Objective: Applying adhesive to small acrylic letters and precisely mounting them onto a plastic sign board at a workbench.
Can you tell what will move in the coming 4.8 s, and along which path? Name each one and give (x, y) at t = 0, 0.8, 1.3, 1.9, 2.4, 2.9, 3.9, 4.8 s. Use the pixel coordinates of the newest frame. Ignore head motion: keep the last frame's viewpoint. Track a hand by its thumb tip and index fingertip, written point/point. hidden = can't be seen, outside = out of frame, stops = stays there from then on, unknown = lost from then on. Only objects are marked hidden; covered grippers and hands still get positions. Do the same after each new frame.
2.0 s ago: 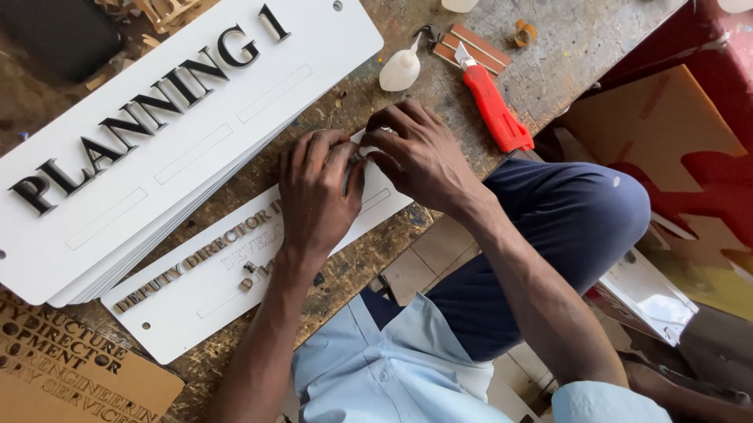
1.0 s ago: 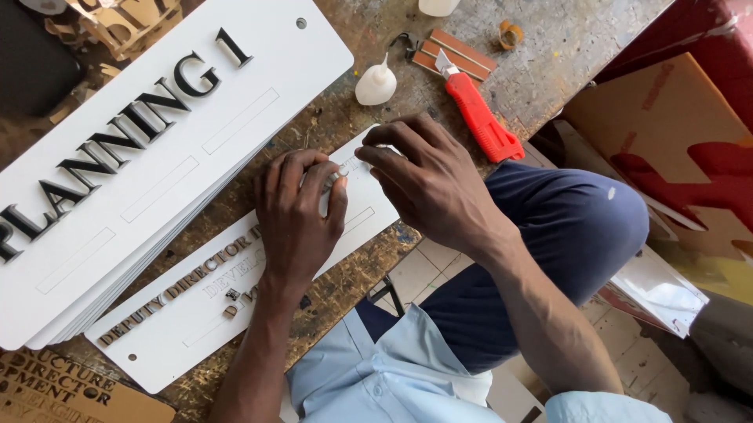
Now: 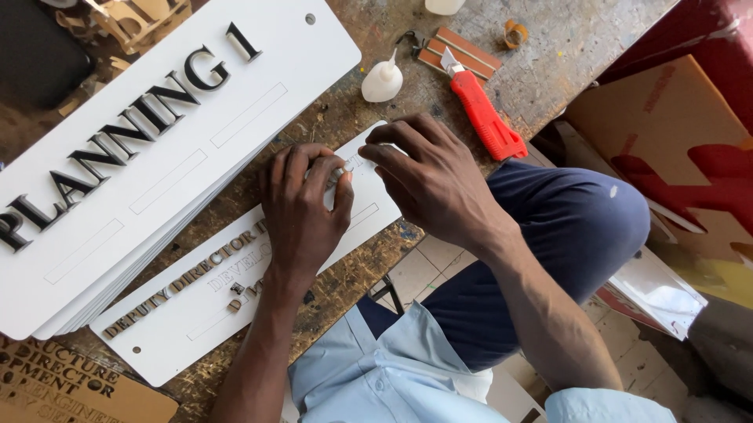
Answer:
small white glue bottle with thin nozzle: (382, 81) (382, 81) (382, 81) (382, 81) (382, 81) (421, 90) (463, 139) (424, 159)
left hand: (342, 170)/(341, 168) (342, 176)/(340, 169) (342, 175)/(340, 168) (346, 179)/(340, 168) (340, 179)/(331, 158) (363, 180)/(358, 171) (329, 178)/(316, 166) (326, 178)/(323, 165)
right hand: (377, 165)/(363, 151) (430, 112)/(427, 98) (413, 123)/(416, 105) (413, 128)/(420, 106) (383, 99)/(395, 49) (416, 113)/(424, 95) (461, 142)/(458, 121) (408, 156)/(416, 149)

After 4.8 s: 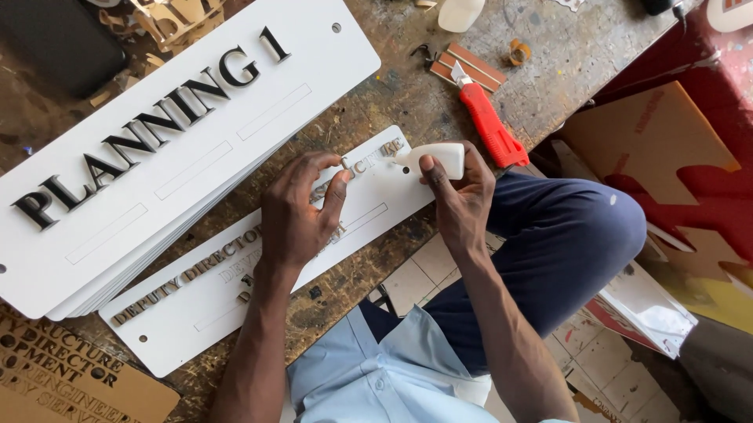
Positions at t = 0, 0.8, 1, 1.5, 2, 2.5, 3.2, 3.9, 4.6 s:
small white glue bottle with thin nozzle: (435, 161) (437, 161) (438, 160) (432, 159) (430, 161) (439, 158) (447, 154) (477, 152) (485, 149)
small acrylic letter T: (345, 165) (343, 164) (343, 163) (344, 163) (343, 163) (344, 164) (357, 167) (370, 161) (370, 160)
left hand: (343, 174)/(340, 162) (342, 173)/(338, 161) (343, 173)/(337, 161) (343, 172)/(337, 161) (342, 173)/(338, 160) (343, 173)/(339, 160) (356, 176)/(351, 165) (368, 169)/(364, 161) (367, 166)/(365, 161)
right hand: (421, 158)/(427, 153) (423, 155)/(429, 157) (424, 155)/(431, 157) (418, 157)/(424, 156) (414, 158)/(422, 158) (427, 153)/(431, 152) (438, 148)/(440, 146) (484, 150)/(476, 138) (496, 151)/(486, 134)

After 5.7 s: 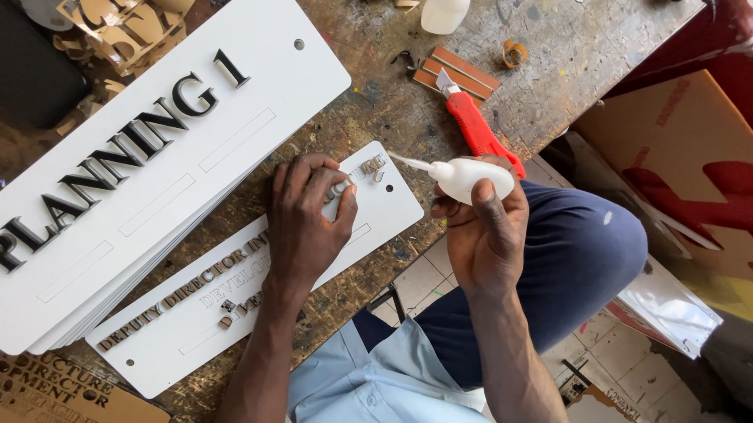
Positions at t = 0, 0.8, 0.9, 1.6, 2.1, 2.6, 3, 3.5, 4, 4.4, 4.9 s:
small white glue bottle with thin nozzle: (473, 180) (482, 182) (482, 182) (480, 182) (478, 182) (438, 161) (414, 143) (413, 144) (408, 173) (404, 192) (410, 188)
left hand: (344, 188)/(342, 184) (350, 187)/(345, 182) (349, 188)/(345, 181) (349, 186)/(345, 180) (346, 192)/(342, 181) (340, 193)/(338, 179) (290, 188)/(292, 180) (325, 198)/(329, 182) (341, 197)/(337, 175) (344, 201)/(336, 176) (344, 205)/(337, 176)
right hand: (484, 187)/(475, 159) (495, 193)/(486, 163) (495, 193)/(486, 163) (491, 192)/(483, 164) (489, 192)/(484, 162) (419, 178)/(447, 133) (395, 156)/(430, 119) (396, 166)/(439, 120) (386, 187)/(407, 161) (380, 204)/(398, 182) (392, 200)/(407, 178)

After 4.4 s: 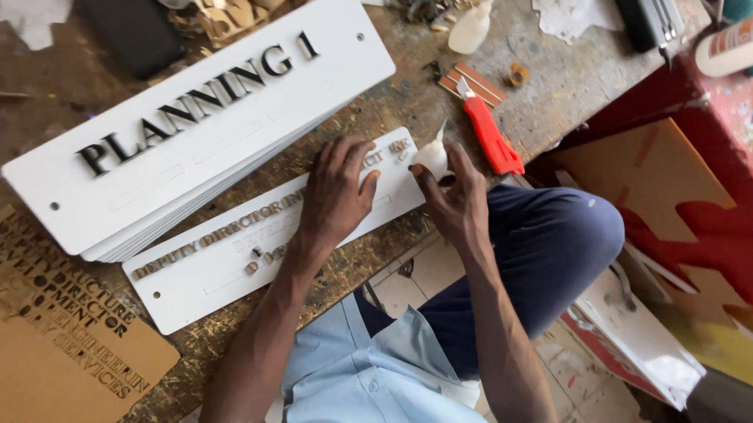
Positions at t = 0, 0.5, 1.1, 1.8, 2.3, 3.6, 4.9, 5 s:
small white glue bottle with thin nozzle: (431, 159) (434, 162) (430, 155) (441, 177) stops
left hand: (374, 174)/(373, 148) (373, 178)/(372, 150) (400, 248)/(364, 151) (385, 190)/(375, 156) (387, 175)/(385, 159) (387, 170)/(385, 164) stops
right hand: (411, 165)/(426, 152) (418, 170)/(431, 156) (419, 162)/(434, 151) (426, 185)/(435, 166) stops

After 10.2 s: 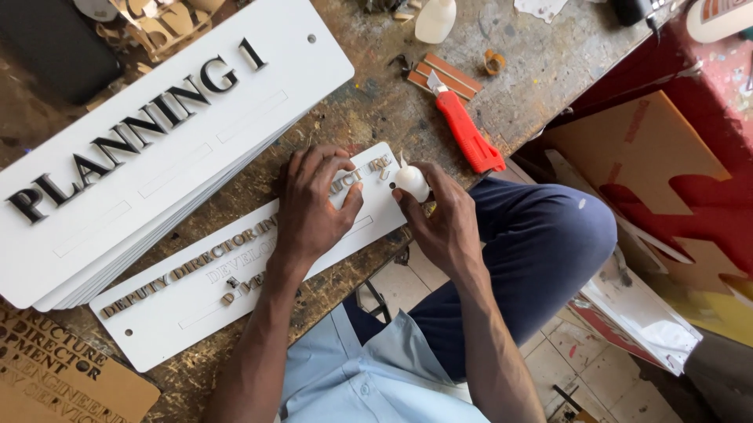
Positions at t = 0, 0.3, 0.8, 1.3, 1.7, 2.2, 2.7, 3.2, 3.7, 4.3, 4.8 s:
left hand: (354, 188)/(351, 175) (355, 186)/(351, 175) (354, 185)/(350, 177) (353, 184)/(351, 176) (354, 187)/(351, 174) (352, 185)/(351, 175) (353, 185)/(351, 174) (349, 188)/(351, 171) (352, 189)/(353, 170) (368, 227)/(342, 164) (375, 264)/(355, 173)

